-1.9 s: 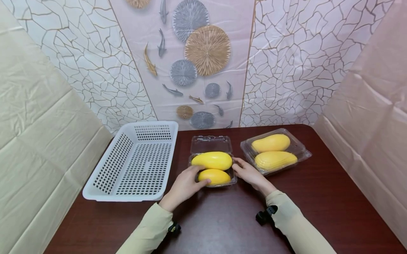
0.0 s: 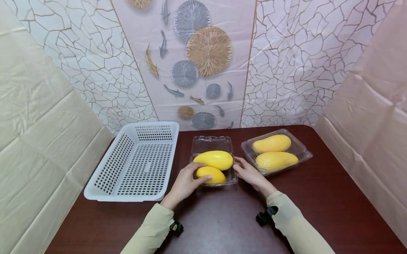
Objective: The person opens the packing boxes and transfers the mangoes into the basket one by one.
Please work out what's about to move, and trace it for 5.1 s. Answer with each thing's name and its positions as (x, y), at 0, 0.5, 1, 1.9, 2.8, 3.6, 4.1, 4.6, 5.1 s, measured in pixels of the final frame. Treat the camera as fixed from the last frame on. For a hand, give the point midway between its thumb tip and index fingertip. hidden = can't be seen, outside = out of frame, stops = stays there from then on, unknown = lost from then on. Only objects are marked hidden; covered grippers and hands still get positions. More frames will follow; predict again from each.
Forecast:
small orange-yellow mango: (211, 175) (207, 174) (202, 167) (187, 140) (163, 123) (163, 134) (163, 140) (161, 141) (161, 143)
left hand: (213, 171) (211, 168) (207, 161) (191, 135) (168, 117) (166, 125) (167, 131) (163, 133) (159, 136)

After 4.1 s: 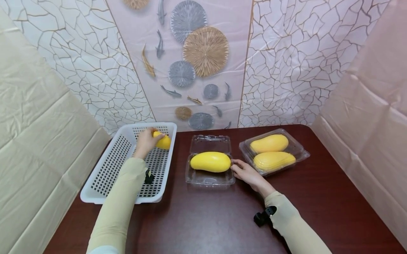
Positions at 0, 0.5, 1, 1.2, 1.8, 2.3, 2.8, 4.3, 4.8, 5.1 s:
small orange-yellow mango: (161, 140) (156, 142) (158, 143) (158, 143) (156, 144) (157, 159) stops
left hand: (165, 132) (161, 134) (156, 137) (156, 138) (153, 139) (155, 139) (159, 133) (223, 147) (224, 160) (223, 162)

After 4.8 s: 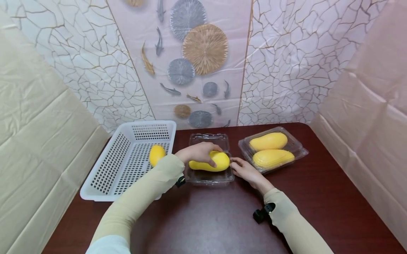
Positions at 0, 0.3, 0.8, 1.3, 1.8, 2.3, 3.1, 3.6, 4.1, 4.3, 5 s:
long bright yellow mango: (210, 162) (210, 164) (210, 162) (211, 157) (211, 146) (200, 132) (164, 119) (153, 128) (153, 135) (155, 137) (158, 139)
left hand: (224, 158) (222, 160) (222, 159) (223, 153) (223, 141) (212, 128) (176, 115) (164, 124) (163, 133) (164, 135) (167, 138)

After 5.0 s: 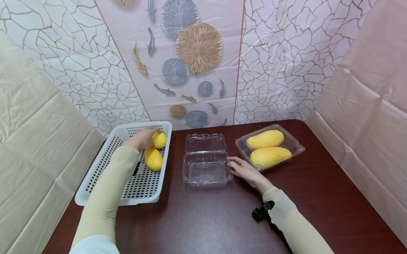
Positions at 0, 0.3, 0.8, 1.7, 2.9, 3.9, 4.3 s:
open clear plastic clamshell box: (207, 159) (207, 159) (207, 159) (207, 159) (205, 159) (195, 155) (191, 153)
left hand: (163, 139) (162, 138) (163, 131) (186, 107) (191, 163) (182, 160) (180, 158)
right hand: (231, 161) (231, 160) (231, 160) (231, 160) (231, 159) (218, 155) (214, 153)

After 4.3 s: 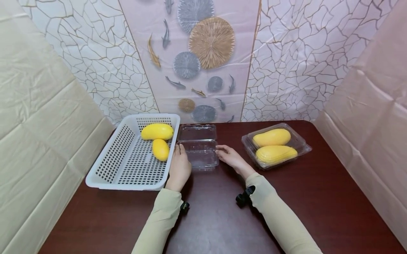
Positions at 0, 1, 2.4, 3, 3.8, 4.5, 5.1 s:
closed clear plastic box with two mangoes: (276, 145) (276, 145) (275, 145) (272, 144) (255, 146) stops
left hand: (187, 151) (203, 132) (257, 151) (256, 152) (239, 149) (236, 151) (235, 151)
right hand: (220, 149) (226, 137) (310, 131) (303, 138) (284, 144) stops

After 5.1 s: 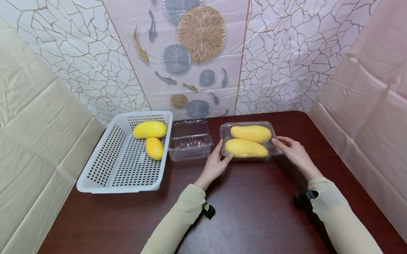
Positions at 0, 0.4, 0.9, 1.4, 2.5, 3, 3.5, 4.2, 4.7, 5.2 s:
right hand: (278, 138) (279, 134) (251, 140) (239, 149) (239, 149) (238, 149) (237, 149) (241, 147) (250, 145) (262, 144)

